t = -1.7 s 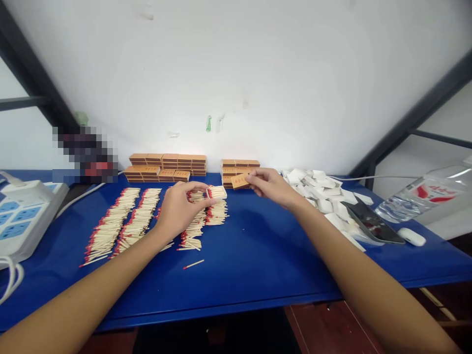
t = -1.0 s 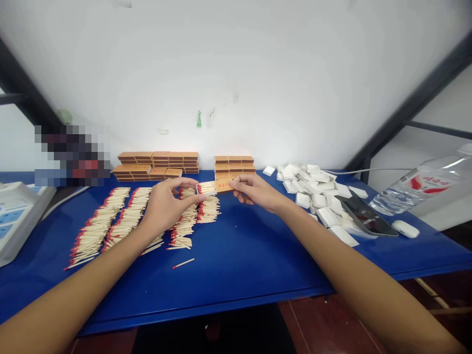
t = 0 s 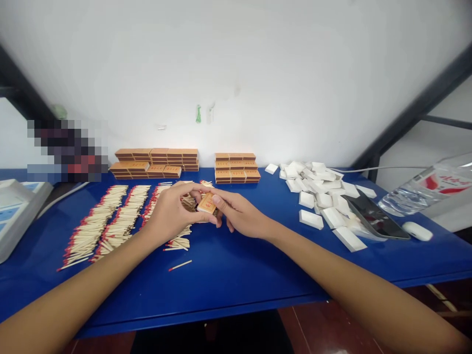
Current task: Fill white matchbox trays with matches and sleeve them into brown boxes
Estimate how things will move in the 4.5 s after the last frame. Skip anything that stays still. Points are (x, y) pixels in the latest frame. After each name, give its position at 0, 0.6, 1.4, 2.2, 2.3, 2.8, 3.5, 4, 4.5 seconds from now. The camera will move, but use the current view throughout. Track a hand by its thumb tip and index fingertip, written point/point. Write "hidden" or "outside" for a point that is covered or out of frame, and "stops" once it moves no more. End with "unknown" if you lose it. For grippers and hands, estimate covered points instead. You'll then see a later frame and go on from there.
brown matchbox sleeve: (208, 204) (242, 164) (254, 183) stops
white matchbox tray: (310, 219) (310, 219) (310, 219) (310, 219) (310, 219) (306, 217) (266, 200) (225, 207) (214, 196)
left hand: (218, 217)/(209, 192) (204, 195)/(201, 184) (200, 192)/(201, 186) (177, 180)/(178, 177) (176, 180)/(177, 177) (183, 183)/(183, 182) (196, 190)/(195, 191) (218, 218)/(221, 199) (212, 202)/(211, 188)
right hand: (210, 197)/(198, 193) (243, 160)/(245, 163) (251, 191)/(261, 188) (272, 186)/(282, 188) (289, 193)/(298, 193) (291, 219)/(297, 213) (258, 213)/(265, 207) (212, 226)/(215, 200) (214, 203)/(218, 200)

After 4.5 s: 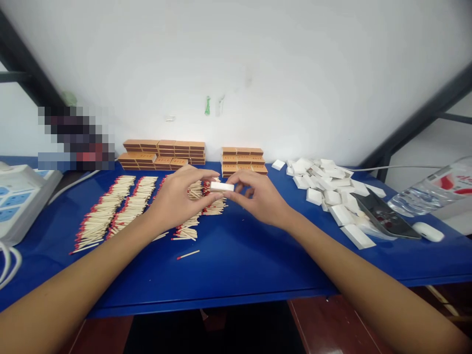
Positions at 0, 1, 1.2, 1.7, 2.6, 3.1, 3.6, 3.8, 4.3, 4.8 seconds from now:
white matchbox tray: (222, 186) (211, 177) (207, 172) (209, 175) (209, 175) (212, 184) (215, 190) (214, 189) stops
small bunch of red-tipped matches: hidden hidden hidden hidden (191, 244) (219, 182) (217, 192) hidden hidden hidden
left hand: (221, 192)/(219, 178) (213, 186)/(209, 171) (208, 180)/(202, 164) (211, 183)/(204, 168) (213, 184)/(206, 169) (213, 191)/(209, 177) (218, 200)/(216, 182) (218, 201)/(216, 183) (214, 194)/(212, 180) (214, 195)/(212, 180)
right hand: (222, 193)/(226, 191) (218, 195)/(221, 191) (192, 241)/(203, 234) (200, 234)/(204, 236) (200, 242)/(205, 242) (225, 189)/(228, 193) (226, 193)/(227, 195) (226, 195)/(224, 197) (199, 253)/(199, 245) (203, 243)/(207, 245)

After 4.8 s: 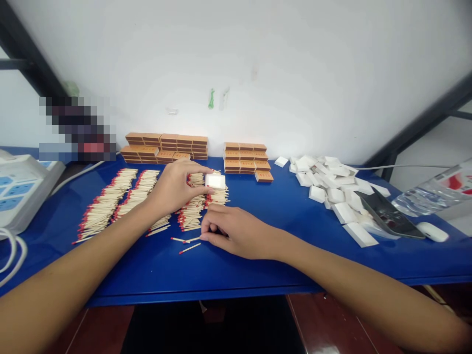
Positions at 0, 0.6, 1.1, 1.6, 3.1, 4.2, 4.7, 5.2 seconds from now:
red-tipped match: (190, 248) (190, 252) (219, 185) hidden hidden hidden hidden hidden
red-tipped match: (192, 240) (189, 251) (219, 185) hidden hidden hidden hidden hidden
red-tipped match: (178, 239) (178, 239) (178, 239) (178, 239) (222, 180) hidden hidden hidden
right hand: (204, 237)/(208, 239) (198, 245)/(202, 247) (230, 183)/(231, 186) (188, 238)/(195, 233) (231, 180)/(232, 184) (201, 220)/(203, 219) (199, 221)/(204, 218) (205, 213)/(208, 215)

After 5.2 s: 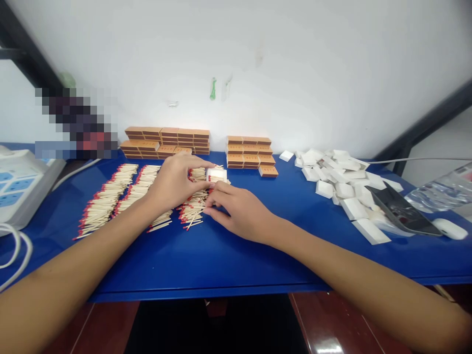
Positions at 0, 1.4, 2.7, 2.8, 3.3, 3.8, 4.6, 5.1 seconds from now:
red-tipped match: hidden hidden hidden hidden (194, 235) (204, 247) (195, 237) (197, 233)
left hand: (212, 181)/(217, 170) (227, 192)/(221, 173) (220, 184)/(217, 170) (220, 185)/(218, 170) (219, 184)/(217, 169) (217, 187)/(217, 170) stops
right hand: (208, 209)/(210, 211) (231, 182)/(231, 184) (198, 229)/(201, 231) (199, 230)/(201, 233) (201, 230)/(205, 231) (214, 225)/(207, 231) (202, 238)/(207, 238) (204, 230)/(210, 232)

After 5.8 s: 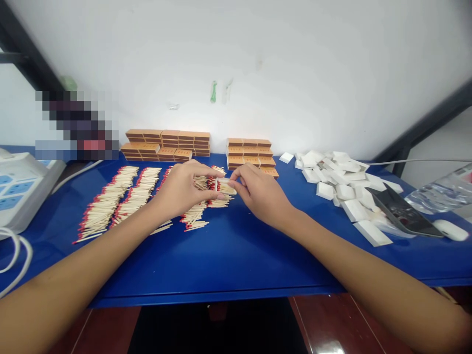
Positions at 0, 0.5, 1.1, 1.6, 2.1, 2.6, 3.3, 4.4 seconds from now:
small bunch of red-tipped matches: hidden hidden (193, 232) (192, 234) (197, 237) (197, 243) (225, 181) hidden
left hand: (230, 197)/(224, 177) (218, 185)/(218, 171) (220, 188)/(218, 171) (219, 189)/(219, 172) (218, 188)/(217, 172) (219, 189)/(217, 171) (230, 196)/(224, 176) (218, 187)/(219, 172)
right hand: (232, 182)/(233, 185) (212, 214)/(213, 215) (204, 231)/(209, 232) (203, 233)/(204, 231) (206, 230)/(210, 230) (205, 236)/(208, 237) (234, 180)/(235, 183) (210, 221)/(215, 222)

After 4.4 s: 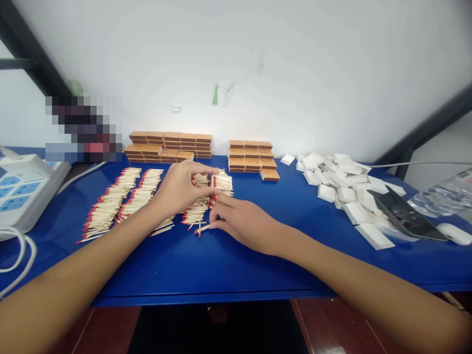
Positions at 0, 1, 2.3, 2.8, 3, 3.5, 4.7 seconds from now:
small bunch of red-tipped matches: (203, 228) (223, 183) hidden hidden hidden hidden hidden
red-tipped match: hidden (218, 213) (218, 213) (218, 213) (217, 218) (217, 219) (225, 184)
right hand: (211, 223)/(216, 223) (231, 186)/(232, 190) (226, 207)/(229, 209) (229, 208)/(230, 211) (228, 211)/(229, 215) (227, 217)/(229, 219) (235, 187)/(235, 190)

